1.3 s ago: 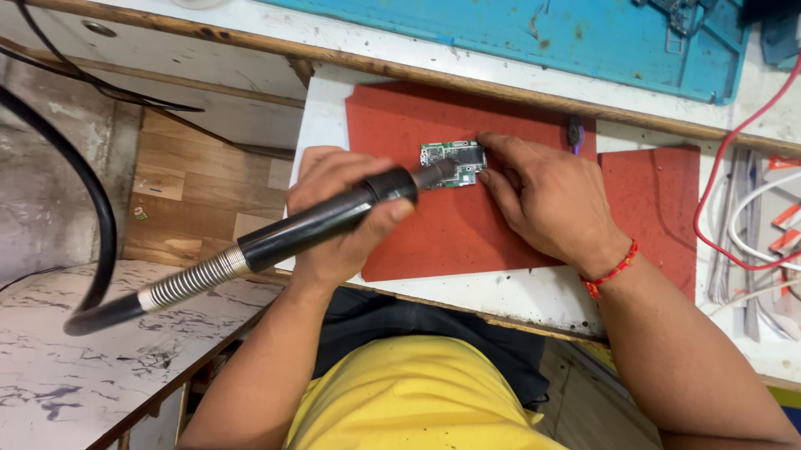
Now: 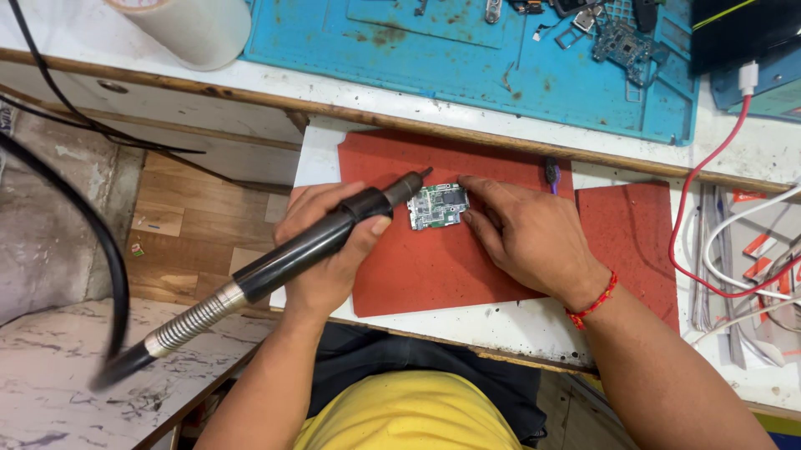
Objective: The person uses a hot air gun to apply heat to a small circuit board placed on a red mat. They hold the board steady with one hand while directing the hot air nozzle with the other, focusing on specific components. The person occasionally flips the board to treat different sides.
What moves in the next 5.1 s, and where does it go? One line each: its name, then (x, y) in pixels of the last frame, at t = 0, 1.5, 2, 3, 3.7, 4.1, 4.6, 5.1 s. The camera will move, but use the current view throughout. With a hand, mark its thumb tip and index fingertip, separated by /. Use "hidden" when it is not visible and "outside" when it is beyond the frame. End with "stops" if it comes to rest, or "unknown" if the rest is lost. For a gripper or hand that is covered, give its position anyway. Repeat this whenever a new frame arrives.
left hand: (388, 219)/(359, 191) (390, 227)/(374, 201) (398, 249)/(380, 218) (405, 256)/(389, 223) (403, 252)/(385, 219) (398, 242)/(382, 208) (392, 232)/(374, 205) (377, 220)/(359, 190)

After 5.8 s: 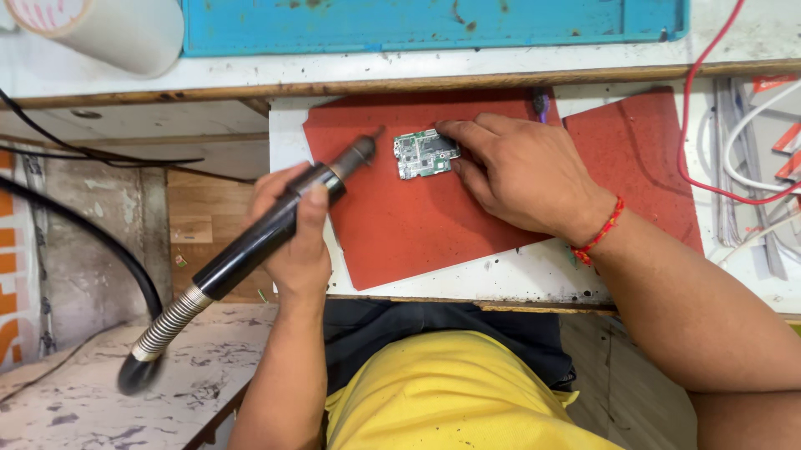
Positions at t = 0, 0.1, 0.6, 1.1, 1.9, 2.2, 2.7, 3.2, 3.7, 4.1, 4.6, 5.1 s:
black hot air gun: (254, 243) (279, 254) (285, 252) (279, 253) (263, 256) (256, 253) (245, 252) (257, 250) (265, 250) (276, 257) (276, 253) (284, 252)
small green circuit board: (425, 153) (424, 153) (427, 153) (426, 153) (425, 154) (421, 152) (420, 152) (421, 153) (421, 154) (413, 166) stops
left hand: (321, 189)/(307, 172) (362, 218)/(341, 186) (371, 220)/(350, 186) (365, 221)/(345, 187) (346, 209)/(330, 189) (332, 201)/(319, 182) (320, 193)/(307, 173) (335, 200)/(323, 182) (349, 199)/(348, 188) (370, 233)/(350, 189) (370, 224)/(352, 186) (376, 225)/(355, 189)
right hand: (459, 162)/(447, 129) (460, 159)/(448, 126) (464, 160)/(452, 128) (463, 160)/(451, 126) (460, 160)/(446, 123) (455, 157)/(441, 121) (456, 161)/(441, 123) (457, 160)/(441, 122) (454, 160)/(439, 122) (449, 171)/(430, 135) stops

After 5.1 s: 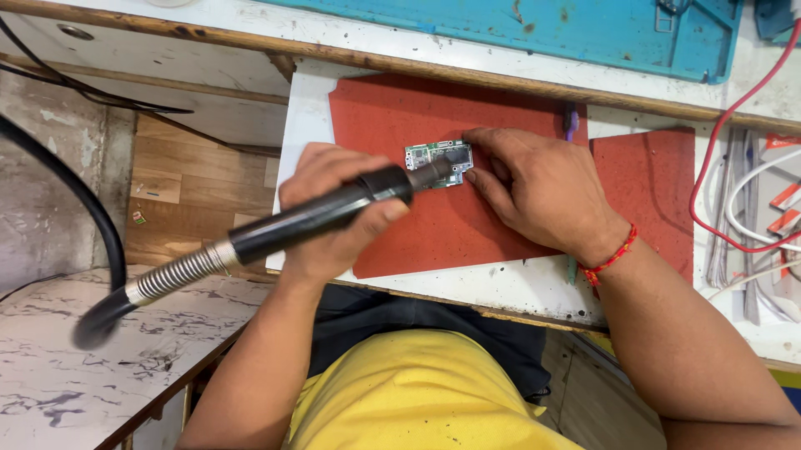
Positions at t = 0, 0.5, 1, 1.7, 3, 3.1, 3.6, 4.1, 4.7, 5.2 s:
black hot air gun: (300, 221) (307, 224) (285, 216) (302, 222) (298, 221) (288, 208) (278, 213) (296, 217) (278, 221) (270, 221)
small green circuit board: (438, 164) (439, 162) (439, 162) (439, 162) (445, 154) (445, 162) (449, 156) (448, 156) (448, 154) (452, 149)
left hand: (404, 211)/(384, 171) (403, 204)/(390, 172) (394, 198)/(376, 161) (409, 213)/(391, 173) (398, 212)/(385, 176) (385, 171)/(366, 151) (370, 165)/(348, 148) (397, 190)/(383, 173) (373, 178)/(354, 158) (361, 180)/(350, 161)
right hand: (473, 177)/(470, 134) (474, 177)/(469, 134) (474, 174)/(468, 135) (476, 176)/(468, 136) (478, 172)/(469, 133) (478, 173)/(470, 138) (482, 172)/(480, 137) (481, 171)/(480, 134) (484, 171)/(478, 132) (489, 164)/(485, 127)

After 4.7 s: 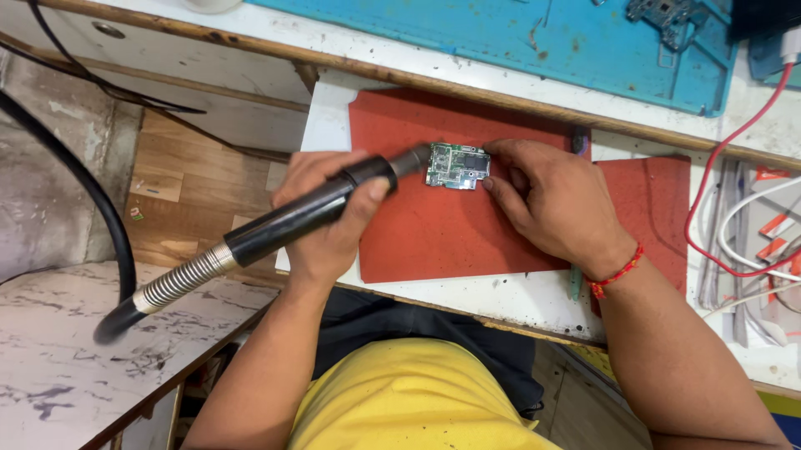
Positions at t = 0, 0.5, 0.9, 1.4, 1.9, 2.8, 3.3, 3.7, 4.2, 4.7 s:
black hot air gun: (290, 221) (283, 221) (316, 220) (309, 233) (308, 229) (298, 211) (286, 212) (300, 221) (309, 222) (313, 221)
left hand: (386, 185)/(368, 165) (375, 186)/(364, 167) (415, 208)/(400, 178) (403, 220)/(389, 185) (405, 213)/(387, 182) (395, 179)/(371, 151) (381, 169)/(360, 147) (400, 204)/(394, 181) (407, 208)/(393, 181) (411, 204)/(392, 175)
right hand: (491, 185)/(488, 146) (497, 178)/(494, 143) (494, 177)/(490, 143) (494, 175)/(492, 141) (492, 180)/(487, 148) (483, 187)/(479, 152) (490, 186)/(487, 153) (475, 203)/(475, 150) (494, 185)/(489, 141) (493, 178)/(491, 144)

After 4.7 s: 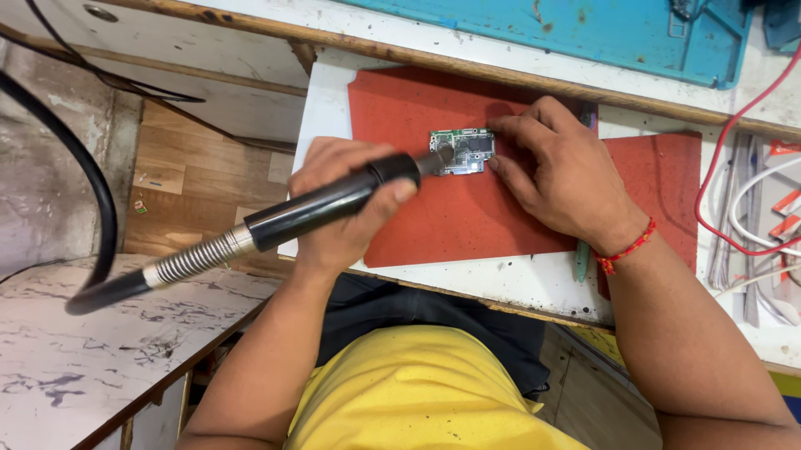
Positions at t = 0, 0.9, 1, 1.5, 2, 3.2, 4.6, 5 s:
black hot air gun: (313, 209) (307, 203) (306, 204) (318, 208) (321, 214) (295, 204) (300, 213) (299, 211)
left hand: (413, 188)/(392, 160) (409, 197)/(397, 161) (407, 180)/(388, 161) (420, 197)/(403, 165) (419, 208)/(402, 169) (393, 171)/(377, 151) (402, 187)/(381, 160) (401, 195)/(386, 163)

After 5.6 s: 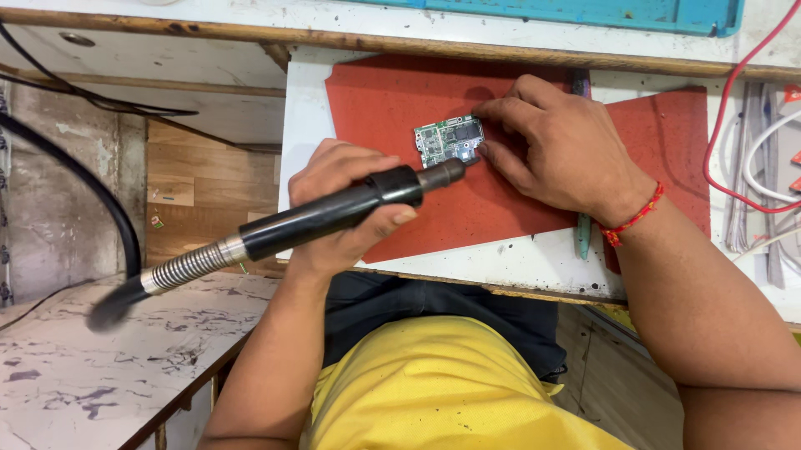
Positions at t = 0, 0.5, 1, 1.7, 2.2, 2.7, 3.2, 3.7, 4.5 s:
black hot air gun: (312, 217) (306, 211) (309, 217) (298, 201) (273, 206) (262, 203) (271, 206) (264, 206) (276, 207)
left hand: (416, 212)/(395, 165) (403, 190)/(381, 155) (412, 207)/(391, 162) (392, 164)/(362, 130) (363, 159)/(353, 143) (332, 146)/(332, 131) (349, 151)/(339, 135) (344, 148)/(335, 132) (362, 157)/(346, 136)
right hand: (487, 145)/(482, 111) (482, 152)/(481, 120) (486, 143)/(480, 113) (480, 153)/(475, 121) (479, 163)/(470, 110) (469, 168)/(467, 120) (476, 164)/(470, 116) (474, 161)/(467, 109) (479, 157)/(477, 102)

